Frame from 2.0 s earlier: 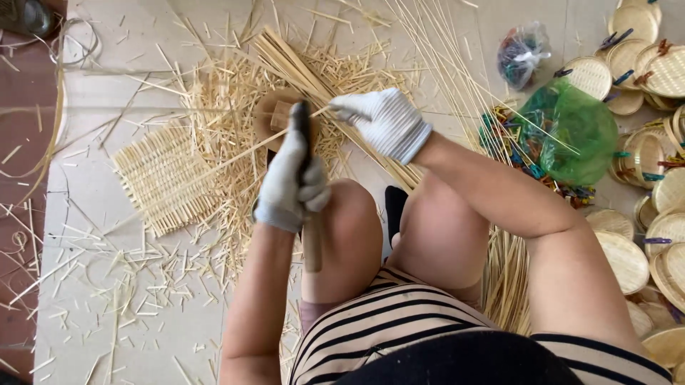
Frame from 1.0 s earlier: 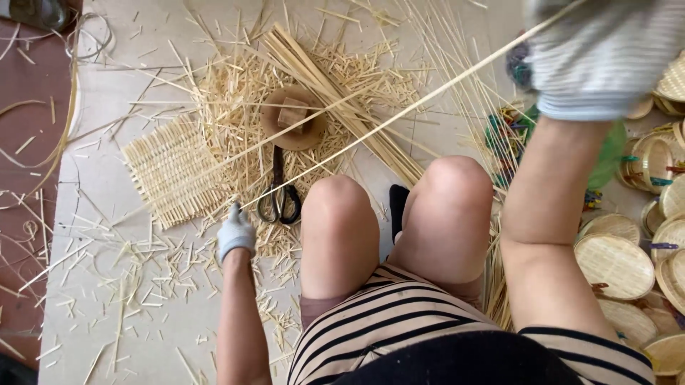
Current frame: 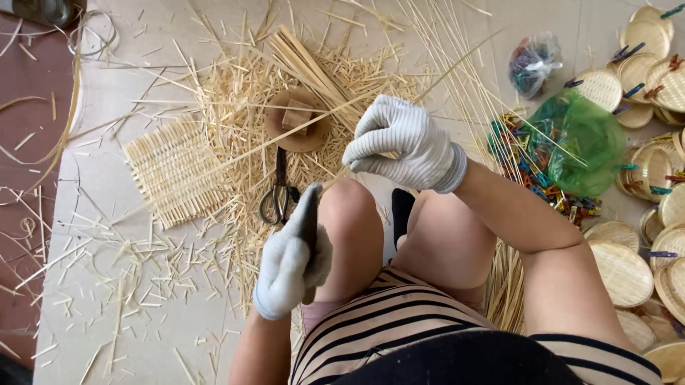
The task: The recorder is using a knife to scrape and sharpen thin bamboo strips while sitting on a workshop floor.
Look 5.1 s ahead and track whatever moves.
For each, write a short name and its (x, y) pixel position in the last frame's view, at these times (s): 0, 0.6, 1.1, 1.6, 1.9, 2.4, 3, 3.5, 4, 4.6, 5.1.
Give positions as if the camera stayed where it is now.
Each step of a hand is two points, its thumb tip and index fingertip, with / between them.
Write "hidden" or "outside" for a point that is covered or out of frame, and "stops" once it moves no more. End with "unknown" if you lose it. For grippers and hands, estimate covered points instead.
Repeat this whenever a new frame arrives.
black-bladed knife with wooden handle: (310, 242) (324, 247) (331, 250) (272, 234) (293, 204) (256, 177) (316, 177) (346, 174) (328, 169) (355, 176) (359, 173)
thin bamboo strip: (412, 105) (411, 101) (416, 97) (360, 141) (293, 111) (283, 102) (294, 96) (307, 89) (293, 80) (311, 88) (327, 81)
left hand: (307, 236)/(315, 186) (320, 242)/(335, 196) (324, 245)/(345, 207) (241, 213)/(277, 172) (247, 166)/(281, 190) (224, 134)/(259, 118) (283, 126)/(310, 139) (317, 119)/(345, 141) (298, 112)/(314, 107) (326, 121)/(349, 131) (345, 117)/(367, 130)
right hand: (351, 174)/(349, 158) (346, 200)/(346, 187) (352, 204)/(352, 193) (346, 154)/(329, 147) (338, 135)/(327, 120) (348, 115)/(342, 104) (346, 107)/(341, 99) (358, 102)/(353, 96) (370, 102)/(369, 95) (374, 104)/(370, 98) (382, 104)/(380, 102)

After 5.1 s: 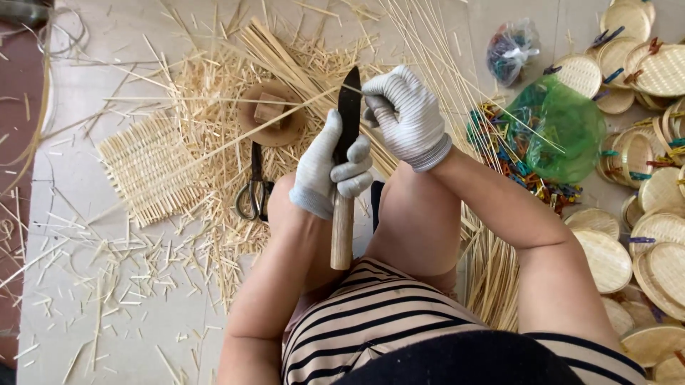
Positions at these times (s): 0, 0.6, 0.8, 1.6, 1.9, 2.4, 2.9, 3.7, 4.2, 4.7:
black-bladed knife with wooden handle: (346, 167) (388, 177) (310, 179) (247, 183) (281, 168) (242, 164) (251, 183) (282, 246) (298, 253) (303, 258)
thin bamboo strip: (310, 73) (352, 107) (425, 79) hidden hidden hidden hidden hidden hidden hidden
thin bamboo strip: hidden hidden hidden hidden (319, 107) (349, 116) (361, 66) (367, 101) (371, 105) (374, 109)
left hand: (330, 110)/(354, 123) (403, 129)/(413, 109) (301, 126)/(320, 148) (229, 156)/(246, 155) (270, 139)/(289, 140) (223, 135)/(242, 135) (281, 114)/(289, 116) (273, 249)/(286, 196) (294, 261)/(308, 215) (305, 265)/(317, 225)
right hand: (368, 96)/(366, 93) (431, 107)/(428, 108) (479, 123)/(476, 132) (511, 173)/(532, 158) (437, 138)/(441, 115) (398, 118)/(390, 114) (307, 132)/(286, 100) (310, 208)/(296, 196) (321, 223)/(311, 206) (326, 230)/(316, 219)

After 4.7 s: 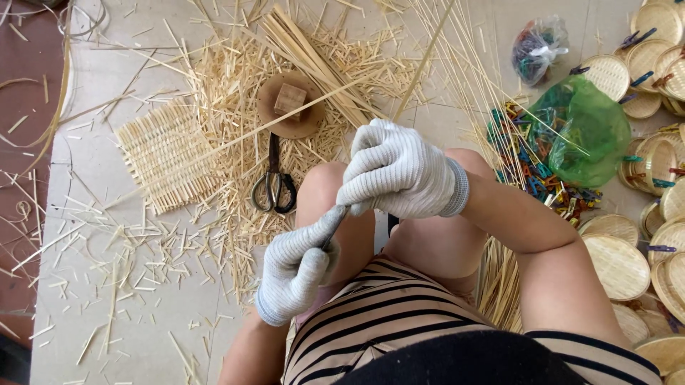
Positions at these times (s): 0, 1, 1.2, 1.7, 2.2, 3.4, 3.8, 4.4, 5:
black-bladed knife with wooden handle: (324, 244) (338, 172) (300, 164) (353, 161) (359, 161) (327, 105) (252, 153) (212, 127) (297, 185)
thin bamboo strip: (405, 98) (273, 76) (298, 66) (305, 66) (320, 49) (400, 7) (340, 39) (258, 81) (316, 116)
left hand: (326, 250)/(339, 212) (314, 114)/(341, 106) (287, 110)/(308, 113) (332, 102)/(353, 84) (346, 88)/(370, 105) (350, 65)/(347, 37) (257, 111)/(261, 97) (211, 92)/(239, 117) (283, 164)/(278, 119)
right hand: (351, 216)/(342, 204) (364, 105)/(352, 87) (373, 96)/(364, 82) (375, 96)/(370, 80) (380, 91)/(374, 70) unknown

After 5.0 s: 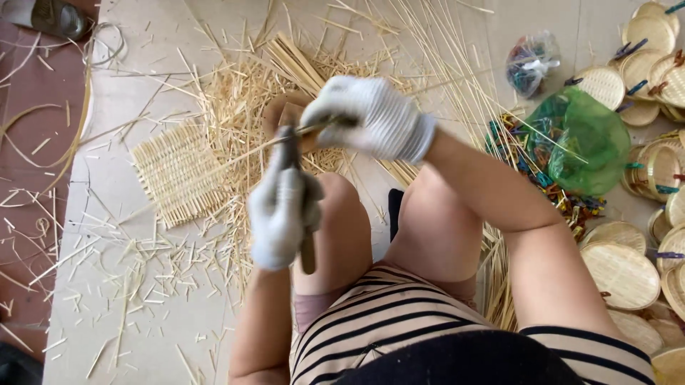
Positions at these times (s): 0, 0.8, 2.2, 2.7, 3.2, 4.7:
black-bladed knife with wooden handle: (299, 192) (303, 220) (302, 184) (311, 176) (256, 151) (330, 160)
thin bamboo strip: (316, 126) (403, 82) (270, 105) (294, 94) (296, 83) (457, 76)
left hand: (284, 173)/(280, 131) (280, 190)/(311, 193) (264, 134)/(290, 123) (274, 122)/(294, 123) (239, 111)/(265, 107) (322, 107)/(340, 118)
right hand: (325, 136)/(318, 121) (328, 145)/(315, 146) (341, 113)/(335, 106) (351, 107)/(343, 101) (373, 100)/(367, 94) (509, 136)/(510, 132)

